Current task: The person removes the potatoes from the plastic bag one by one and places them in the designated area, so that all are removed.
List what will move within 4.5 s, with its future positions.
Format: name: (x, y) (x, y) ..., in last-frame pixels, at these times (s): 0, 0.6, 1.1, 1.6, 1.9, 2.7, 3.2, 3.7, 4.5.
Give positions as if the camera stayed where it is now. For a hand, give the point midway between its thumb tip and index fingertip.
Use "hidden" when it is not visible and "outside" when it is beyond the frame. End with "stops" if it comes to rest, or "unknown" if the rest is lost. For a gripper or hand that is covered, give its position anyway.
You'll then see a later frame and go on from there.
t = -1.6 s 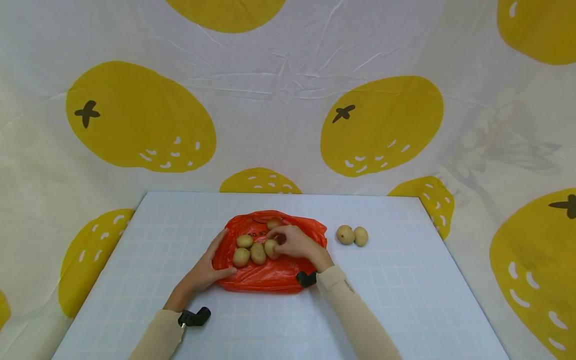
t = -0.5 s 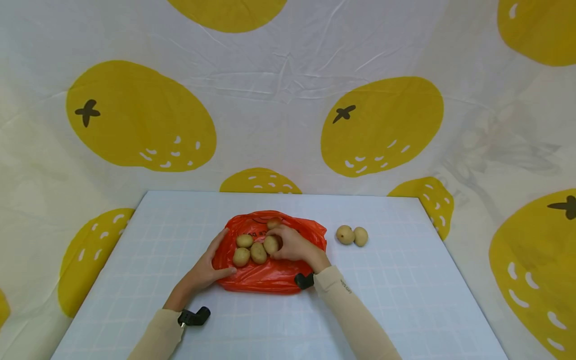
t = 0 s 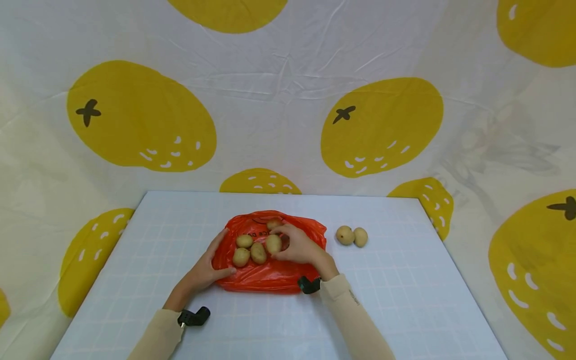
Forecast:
pale oval potato: (274, 245) (286, 240) (308, 236) (331, 234) (344, 235) (366, 238) (375, 238) stops
right hand: (270, 247) (282, 243) (305, 239) (329, 236) (341, 237) (366, 240) (374, 239) stops

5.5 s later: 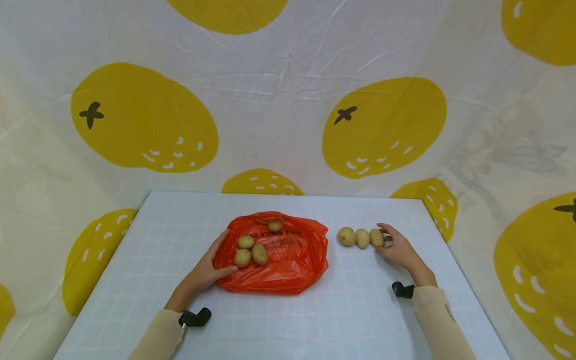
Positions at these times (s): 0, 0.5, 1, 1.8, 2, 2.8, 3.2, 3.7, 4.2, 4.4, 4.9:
right hand: (377, 238) (381, 229) (372, 227) (348, 226) (337, 227) (318, 220) (309, 219) (299, 219) (283, 223) (276, 224) (264, 228)

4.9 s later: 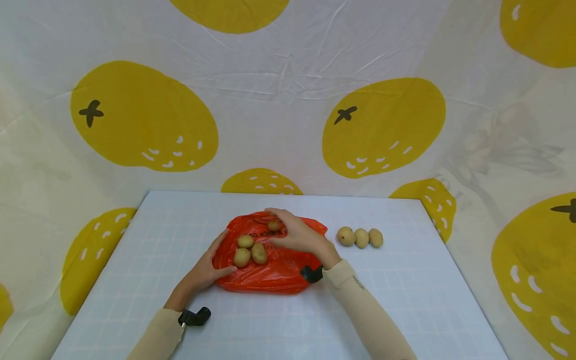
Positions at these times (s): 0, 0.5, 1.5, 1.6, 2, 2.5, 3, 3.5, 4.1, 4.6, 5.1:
darker oval potato: (259, 254) (259, 254) (259, 253) (259, 253) (258, 254) (260, 254) (261, 250) (265, 249) (271, 248) (273, 249) (281, 243)
right hand: (264, 228) (257, 239) (254, 256) (254, 256) (255, 257) (256, 256) (258, 253) (262, 253) (267, 251) (270, 251) (279, 246)

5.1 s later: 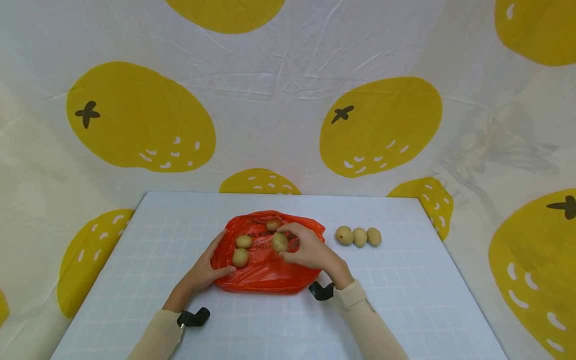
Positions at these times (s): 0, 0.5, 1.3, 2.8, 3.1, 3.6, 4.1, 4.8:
darker oval potato: (280, 243) (297, 233) (331, 229) (361, 232) (369, 232) (381, 234) (390, 236) (392, 235)
right hand: (278, 245) (295, 236) (329, 232) (360, 233) (368, 232) (380, 234) (391, 236) (392, 235)

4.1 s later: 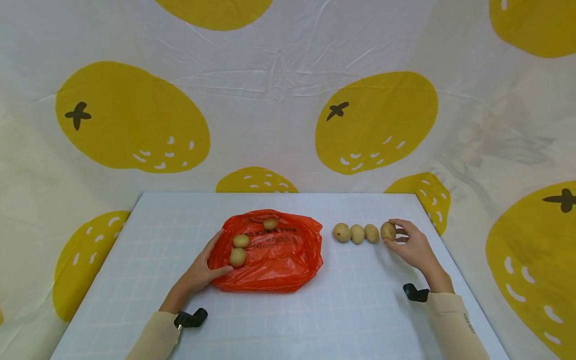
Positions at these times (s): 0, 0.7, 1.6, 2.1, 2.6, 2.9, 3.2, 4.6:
right hand: (389, 233) (390, 232) (386, 235) (384, 235) (384, 235) (385, 236) (388, 235) (350, 213)

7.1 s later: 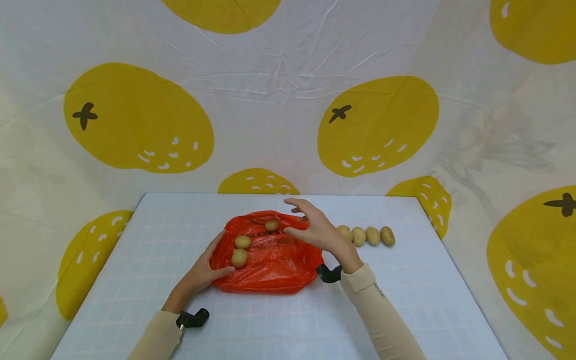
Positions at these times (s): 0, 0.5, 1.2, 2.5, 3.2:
right hand: (283, 217) (268, 228) (244, 243) (237, 264) (238, 265)

